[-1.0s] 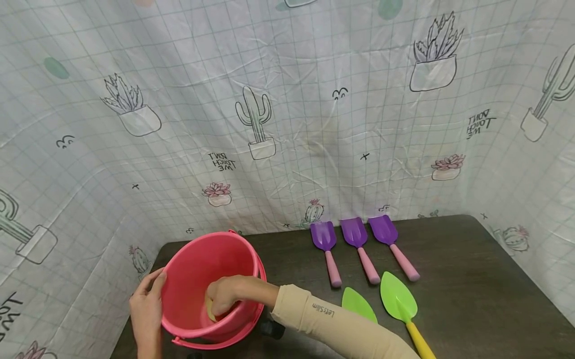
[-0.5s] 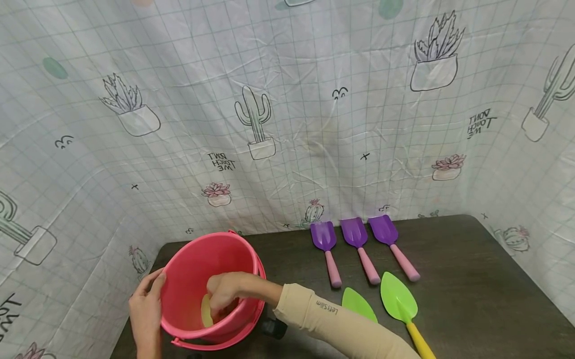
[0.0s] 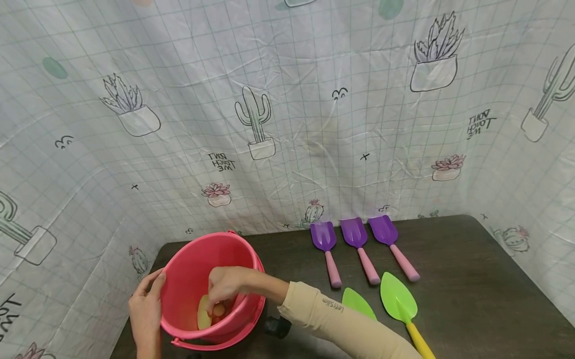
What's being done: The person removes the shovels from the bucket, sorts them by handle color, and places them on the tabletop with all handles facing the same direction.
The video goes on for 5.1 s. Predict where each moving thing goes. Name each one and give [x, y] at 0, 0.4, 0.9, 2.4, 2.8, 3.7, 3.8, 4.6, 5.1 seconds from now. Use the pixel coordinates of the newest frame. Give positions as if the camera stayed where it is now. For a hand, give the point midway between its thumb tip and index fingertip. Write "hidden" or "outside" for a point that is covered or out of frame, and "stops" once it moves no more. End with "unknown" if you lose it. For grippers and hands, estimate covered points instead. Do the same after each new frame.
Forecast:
light green shovel with wooden handle: [208, 311] [206, 305] [205, 298] [220, 255] [234, 234] [277, 210] [279, 209] [311, 207] [323, 210]
right hand: [227, 308] [223, 302] [225, 293] [252, 250] [262, 239] [295, 222] [298, 222] [328, 218] [341, 219]

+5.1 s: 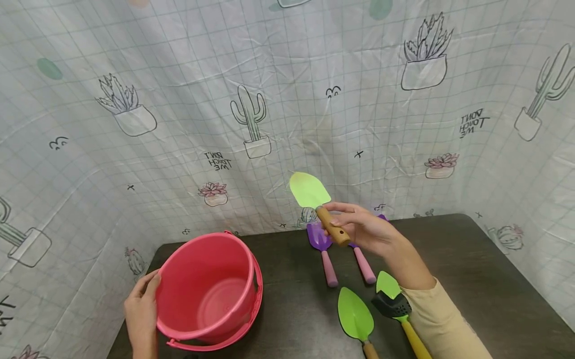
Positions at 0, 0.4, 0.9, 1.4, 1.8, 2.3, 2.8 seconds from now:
light green shovel with wooden handle: [318, 206] [328, 207] [342, 208] [359, 216] [369, 219] [382, 238] [398, 254]
right hand: [335, 215] [346, 216] [359, 217] [373, 224] [382, 229] [396, 247] [410, 262]

